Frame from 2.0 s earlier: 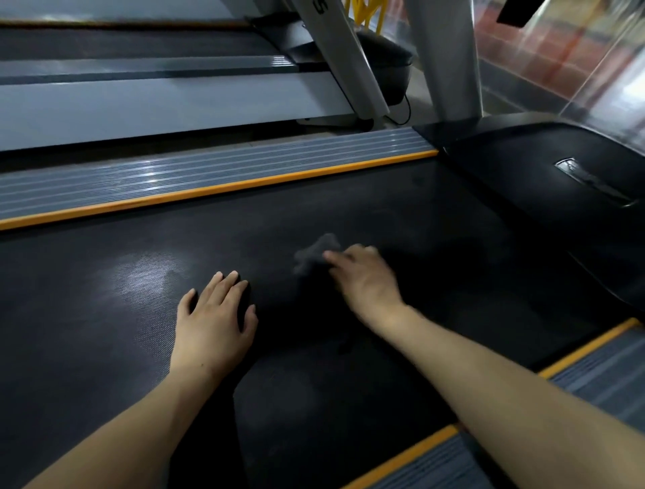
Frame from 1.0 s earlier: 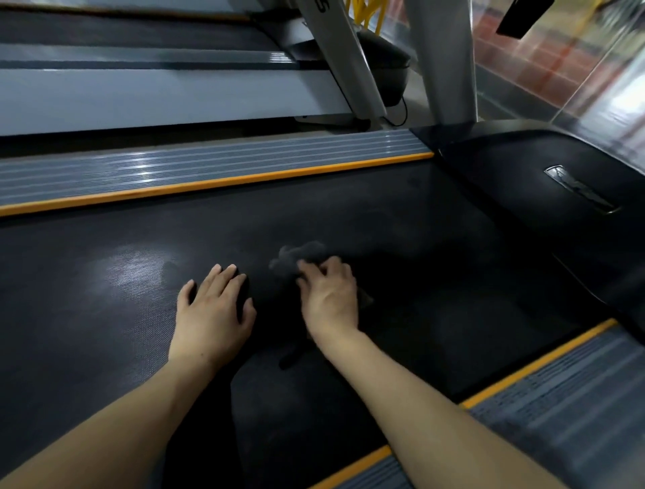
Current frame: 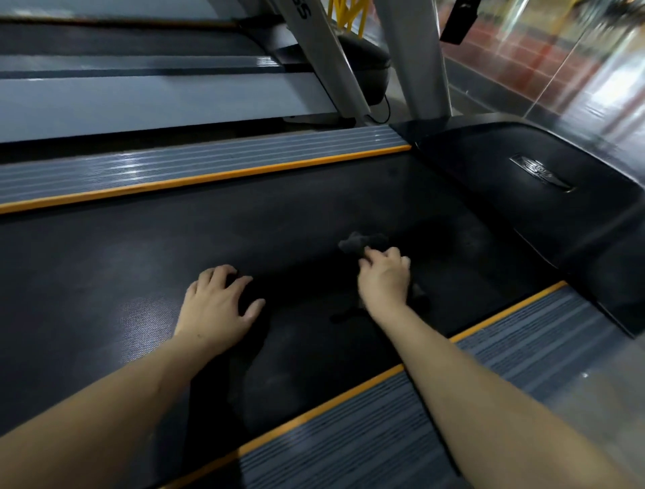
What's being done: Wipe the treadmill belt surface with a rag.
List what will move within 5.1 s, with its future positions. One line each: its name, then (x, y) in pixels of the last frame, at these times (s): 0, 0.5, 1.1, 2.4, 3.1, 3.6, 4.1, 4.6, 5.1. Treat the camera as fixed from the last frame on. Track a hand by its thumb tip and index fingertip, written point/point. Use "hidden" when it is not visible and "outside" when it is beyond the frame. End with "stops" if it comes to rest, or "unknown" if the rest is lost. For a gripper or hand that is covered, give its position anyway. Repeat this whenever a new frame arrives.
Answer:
dark gray rag with a yellow-green patch: (369, 252) (409, 266) (397, 272) (317, 328) (327, 328) (242, 373) (236, 381) (228, 297) (211, 212)
left hand: (261, 299)/(246, 279) (290, 355)/(257, 300) (289, 353)/(258, 298) (269, 362)/(249, 322) (218, 418)/(201, 371) (175, 438)/(171, 394) (165, 446)/(169, 399) (146, 349)/(145, 317) (128, 261)/(127, 240)
right hand: (363, 260)/(367, 250) (413, 267)/(412, 258) (397, 280)/(397, 271) (320, 339)/(319, 320) (335, 335)/(334, 312) (245, 384)/(246, 356) (245, 394)/(242, 370) (236, 294)/(239, 280) (216, 209)/(219, 204)

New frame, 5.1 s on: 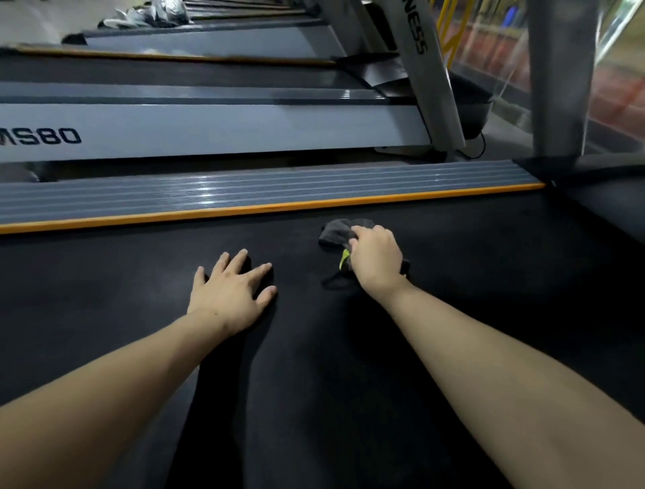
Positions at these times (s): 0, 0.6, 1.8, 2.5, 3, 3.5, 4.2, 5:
dark gray rag with a yellow-green patch: (348, 240) (340, 229) (348, 227) (347, 227) (358, 231) (344, 240) (233, 236) (227, 283)
left hand: (274, 284)/(269, 261) (226, 267)/(222, 244) (176, 278)/(175, 255) (187, 274)/(178, 253) (185, 275)/(179, 256) (185, 276)/(178, 257) (179, 273)/(177, 254) (178, 275)/(177, 256)
right hand: (355, 237)/(355, 233) (335, 233)/(338, 222) (347, 232)/(344, 218) (345, 230)/(345, 222) (360, 233)/(359, 220) (348, 253)/(344, 233) (237, 241)/(230, 227) (242, 292)/(228, 279)

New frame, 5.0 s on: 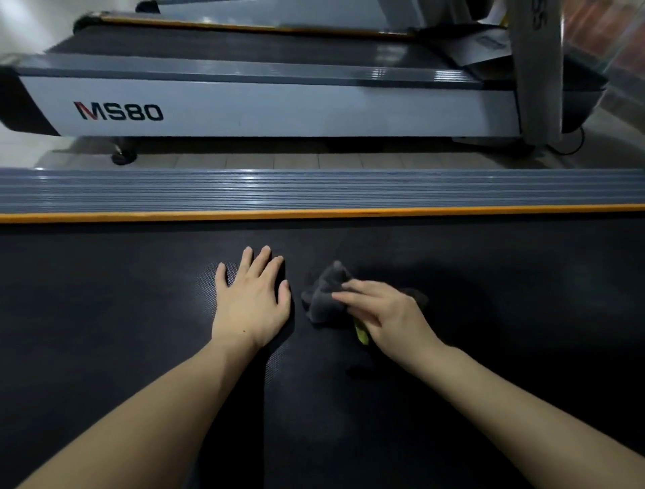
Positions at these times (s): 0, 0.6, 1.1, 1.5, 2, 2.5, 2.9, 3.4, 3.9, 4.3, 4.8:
dark gray rag with a yellow-green patch: (337, 298) (338, 284) (348, 340) (349, 322) (334, 327) (354, 328) (498, 317) (482, 320) (349, 331) (335, 325) (321, 251)
left hand: (282, 281)/(278, 258) (283, 282)/(279, 261) (265, 340)/(276, 318) (273, 366)/(276, 334) (276, 368)/(275, 333) (276, 369)/(276, 335) (279, 368)/(278, 336) (278, 367)/(277, 335) (278, 367)/(273, 335) (277, 365)/(266, 332) (277, 365)/(265, 329)
right hand: (351, 309)/(338, 294) (348, 298)/(335, 282) (343, 361)/(346, 329) (359, 328)/(350, 303) (335, 340)/(325, 312) (354, 351)/(349, 313) (500, 328)/(498, 298) (491, 335)/(484, 301) (354, 344)/(345, 320) (341, 341)/(331, 317) (321, 252)/(314, 240)

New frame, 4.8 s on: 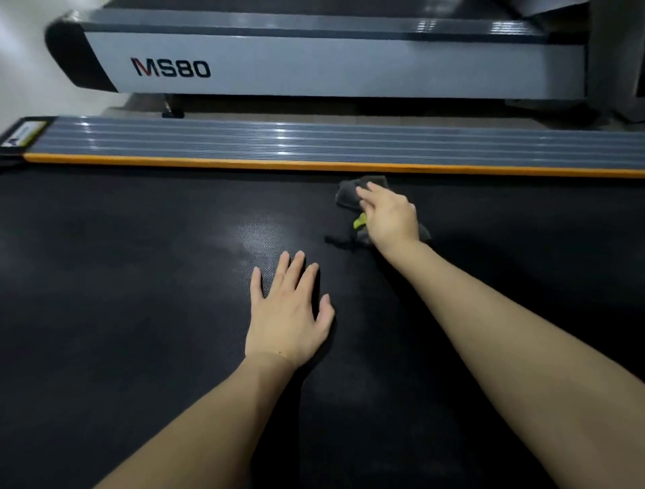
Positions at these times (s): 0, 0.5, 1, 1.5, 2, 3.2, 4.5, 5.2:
dark gray rag with a yellow-green patch: (365, 202) (356, 203) (379, 307) (385, 293) (458, 325) (449, 314) (392, 381) (418, 411)
left hand: (324, 295)/(312, 266) (324, 296)/(313, 268) (313, 298)/(315, 277) (326, 380)/(313, 330) (379, 459)/(332, 337) (378, 454)/(326, 337) (347, 439)/(331, 362) (328, 488)/(329, 425)
right hand: (365, 202)/(359, 191) (356, 202)/(350, 190) (381, 316)/(373, 294) (380, 298)/(376, 277) (448, 337)/(447, 314) (447, 322)/(441, 302) (391, 392)/(376, 362) (434, 432)/(414, 393)

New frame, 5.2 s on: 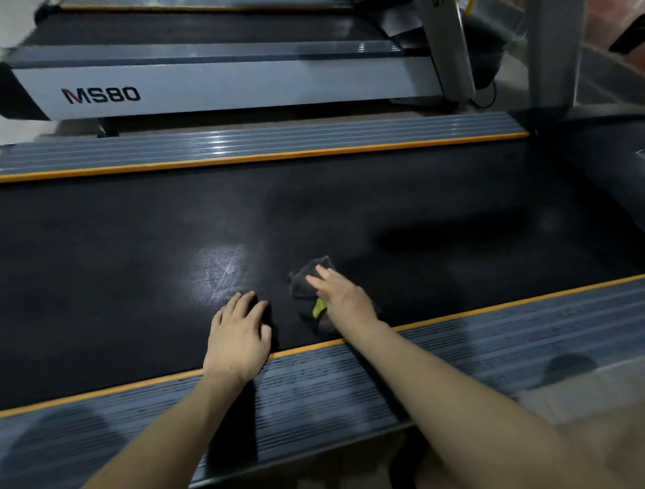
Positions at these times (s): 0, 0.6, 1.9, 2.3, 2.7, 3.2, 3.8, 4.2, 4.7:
dark gray rag with a yellow-green patch: (314, 286) (319, 292) (347, 288) (301, 298) (263, 289) (244, 298) (249, 300) (255, 220) (262, 182)
left hand: (262, 324)/(264, 304) (258, 325)/(257, 313) (256, 319)/(251, 311) (254, 319)/(250, 307) (232, 325)/(232, 311) (180, 343)/(182, 323) (185, 329)/(190, 308) (185, 256)/(188, 236) (164, 211)/(165, 203)
right hand: (325, 295)/(311, 277) (332, 298)/(315, 280) (351, 305)/(341, 277) (306, 314)/(287, 293) (264, 295)/(250, 284) (242, 300)/(234, 286) (246, 304)/(240, 290) (254, 222)/(250, 214) (262, 176)/(262, 172)

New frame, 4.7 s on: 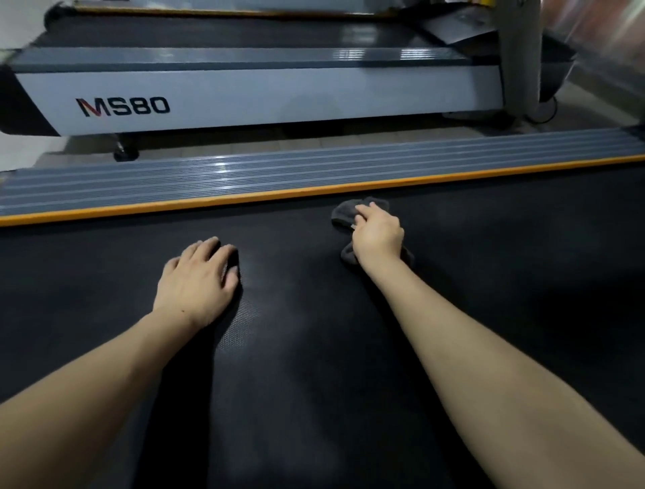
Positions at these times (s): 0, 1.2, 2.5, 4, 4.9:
dark gray rag with a yellow-green patch: (361, 222) (369, 214) (306, 225) (374, 219) (300, 319)
left hand: (232, 269)/(230, 254) (207, 271)/(205, 258) (204, 274)/(203, 262) stops
right hand: (363, 215)/(359, 208) (371, 209)/(369, 211) (294, 230)/(303, 215) (373, 217)/(373, 202) (312, 323)/(295, 306)

